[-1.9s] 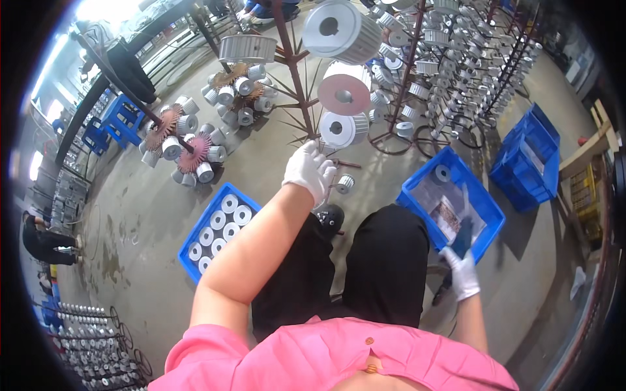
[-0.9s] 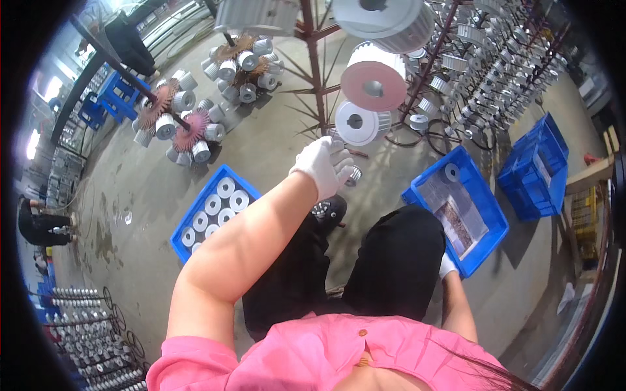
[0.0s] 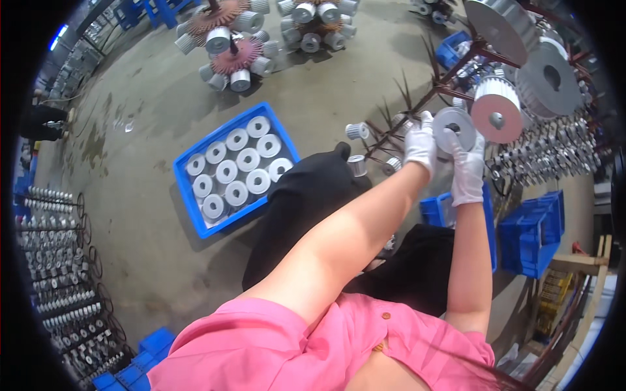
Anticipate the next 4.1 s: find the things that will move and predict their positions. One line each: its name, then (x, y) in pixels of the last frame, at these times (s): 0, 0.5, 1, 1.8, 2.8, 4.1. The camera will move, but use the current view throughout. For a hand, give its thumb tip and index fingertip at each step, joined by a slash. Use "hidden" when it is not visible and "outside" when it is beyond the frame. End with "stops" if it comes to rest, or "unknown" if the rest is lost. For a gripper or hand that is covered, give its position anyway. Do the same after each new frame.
left hand: (424, 112)/(431, 124) (413, 153)/(412, 145) (415, 123)/(411, 115) (412, 120)/(411, 118) (405, 115)/(407, 116) (413, 118)/(420, 112)
right hand: (448, 134)/(468, 120) (446, 126)/(459, 117) (438, 122)/(456, 112) (442, 117)/(453, 110) (443, 118)/(446, 116) (454, 130)/(461, 116)

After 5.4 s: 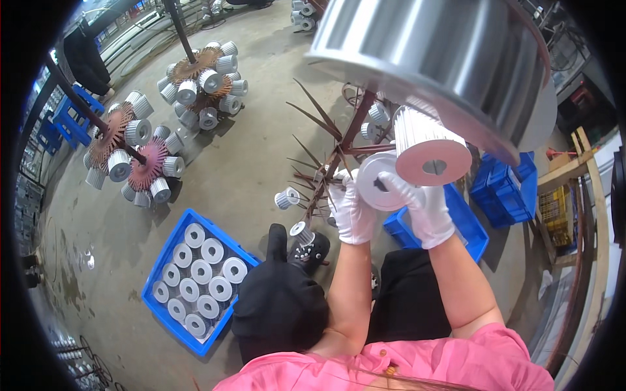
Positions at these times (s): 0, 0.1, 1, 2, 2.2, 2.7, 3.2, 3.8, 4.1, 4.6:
silver toothed pulley: (384, 181) (411, 186) (481, 282) (429, 242) (435, 248) (445, 264) (431, 245) (410, 245) (411, 252) (410, 252)
blue air blow gun: hidden hidden hidden (424, 290) (424, 291) (426, 291) (435, 314) (513, 306) (495, 302) (490, 299)
left hand: (350, 176)/(346, 173) (349, 175)/(343, 171) (495, 341)/(480, 236) (437, 257)/(423, 217) (443, 274)/(418, 215) (436, 284)/(449, 229) (425, 266)/(429, 213) (402, 257)/(419, 217) (401, 264)/(424, 226) (402, 264)/(422, 225)
right hand: (392, 178)/(399, 156) (416, 169)/(418, 150) (515, 260)/(496, 242) (416, 297)/(425, 294) (413, 302)/(422, 297) (416, 305)/(427, 298) (424, 328)/(430, 322) (504, 320)/(525, 300) (500, 323)/(522, 298) (499, 320)/(516, 293)

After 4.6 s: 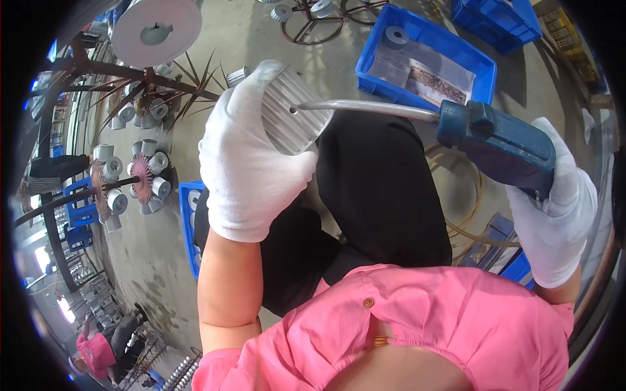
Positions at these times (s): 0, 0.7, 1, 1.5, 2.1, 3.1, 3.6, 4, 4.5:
silver toothed pulley: (291, 110) (292, 109) (291, 110) (289, 108) (280, 92) (261, 92) (189, 125) (166, 143) (218, 116)
blue air blow gun: (492, 140) (487, 141) (483, 140) (492, 135) (517, 145) (514, 135) (496, 168) (489, 168) (504, 144)
left hand: (297, 130)/(277, 71) (301, 130)/(276, 70) (299, 128)/(273, 70) (293, 127)/(270, 70) (266, 87)/(281, 83) (217, 85)/(247, 65) (188, 103)/(216, 70) (182, 105)/(191, 82) (171, 126)/(224, 61)
right hand: (526, 178)/(534, 122) (524, 178)/(534, 119) (521, 176)/(530, 116) (521, 175)/(536, 114) (534, 180)/(554, 126) (525, 184)/(541, 127) (515, 185)/(541, 141) (507, 186)/(537, 141) (523, 177)/(542, 132)

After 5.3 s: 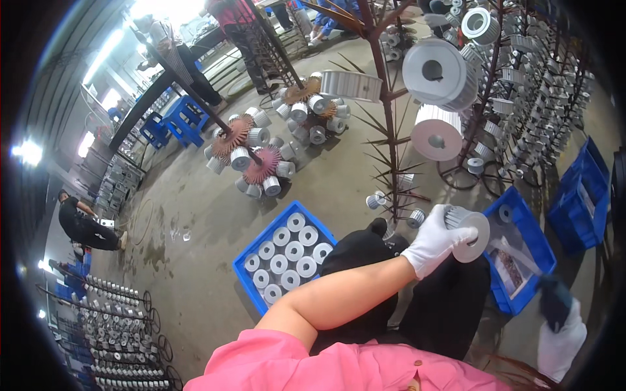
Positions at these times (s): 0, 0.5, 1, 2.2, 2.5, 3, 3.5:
silver toothed pulley: (465, 233) (464, 229) (466, 227) (453, 214) (442, 201) (433, 199) (431, 204)
blue air blow gun: (553, 298) (543, 302) (563, 297) (546, 303) (528, 309) (507, 293) (524, 311)
left hand: (473, 232)/(457, 210) (470, 220)/(469, 215) (470, 218)/(460, 210) (441, 191)/(460, 192) (425, 184)/(449, 186) (417, 180)/(436, 182) (416, 186)/(445, 188)
right hand: (557, 319)/(568, 292) (553, 322)/(566, 296) (556, 319)/(571, 295) (542, 327)/(558, 305) (531, 329)/(548, 305) (518, 311)/(526, 301) (521, 329)/(536, 314)

